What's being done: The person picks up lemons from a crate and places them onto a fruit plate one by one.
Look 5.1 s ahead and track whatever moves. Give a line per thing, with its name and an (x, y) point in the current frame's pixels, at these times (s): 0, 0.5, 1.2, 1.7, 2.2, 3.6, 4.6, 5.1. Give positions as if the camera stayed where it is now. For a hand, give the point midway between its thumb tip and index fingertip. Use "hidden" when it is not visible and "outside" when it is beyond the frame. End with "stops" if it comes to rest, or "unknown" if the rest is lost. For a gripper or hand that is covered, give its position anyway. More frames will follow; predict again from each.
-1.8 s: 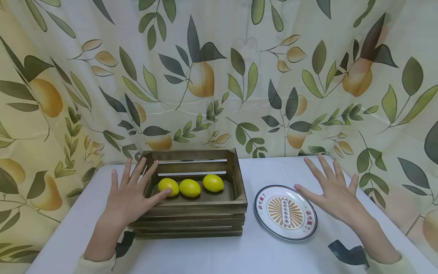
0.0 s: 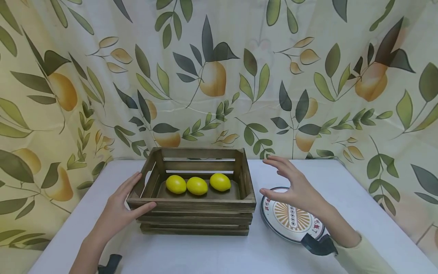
right hand: (270, 175) (256, 168) (239, 156) (231, 147) (224, 140) (194, 165) (198, 181) (198, 187)

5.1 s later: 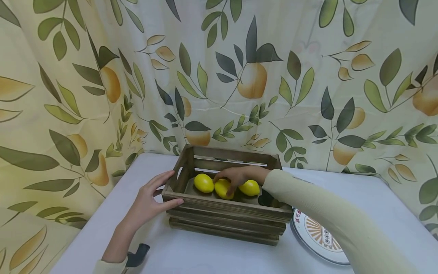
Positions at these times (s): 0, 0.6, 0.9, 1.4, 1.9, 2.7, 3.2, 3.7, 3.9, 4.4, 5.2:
yellow lemon: (224, 189) (225, 189) (226, 189) (225, 185) (225, 176) (243, 170) (257, 170) (274, 170) (280, 170) (293, 172) (309, 193)
right hand: (227, 189) (229, 191) (230, 191) (229, 185) (230, 176) (246, 170) (261, 169) (278, 168) (284, 168) (299, 169) (314, 191)

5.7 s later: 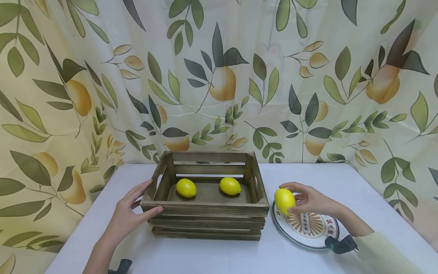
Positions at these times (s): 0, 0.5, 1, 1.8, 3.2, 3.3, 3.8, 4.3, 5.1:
right hand: (291, 197) (290, 204) (287, 204) (288, 190) (258, 148) (253, 146) (234, 144) (216, 144) (191, 154)

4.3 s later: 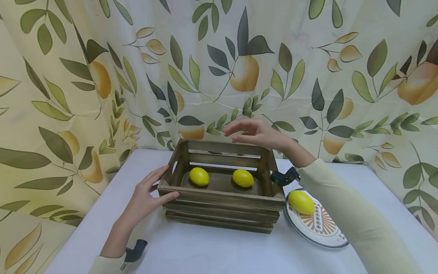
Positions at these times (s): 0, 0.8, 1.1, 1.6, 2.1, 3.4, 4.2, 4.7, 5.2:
yellow lemon: (199, 177) (199, 177) (199, 177) (199, 177) (199, 178) (204, 176) (208, 168) (221, 167) (243, 165)
right hand: (237, 136) (209, 145) (201, 154) (203, 174) (203, 179) (207, 176) (213, 170) (225, 169) (248, 165)

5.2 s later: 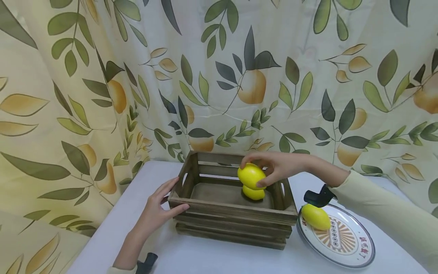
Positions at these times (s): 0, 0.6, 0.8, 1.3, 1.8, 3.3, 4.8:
yellow lemon: (251, 176) (281, 175) (291, 176) (313, 187) (329, 198) (322, 211) (323, 211)
right hand: (256, 177) (289, 176) (299, 176) (321, 187) (336, 196) (329, 208) (305, 174)

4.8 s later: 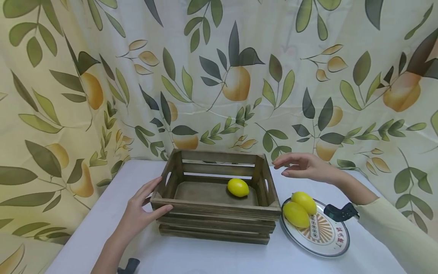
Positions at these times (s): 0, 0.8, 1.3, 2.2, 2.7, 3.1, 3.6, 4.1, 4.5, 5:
yellow lemon: (238, 187) (238, 187) (238, 187) (241, 192) (242, 194) (240, 194) (237, 194) (239, 190) (244, 181) (257, 175)
right hand: (288, 170) (247, 175) (239, 183) (243, 194) (245, 197) (243, 197) (240, 196) (244, 192) (249, 184) (264, 176)

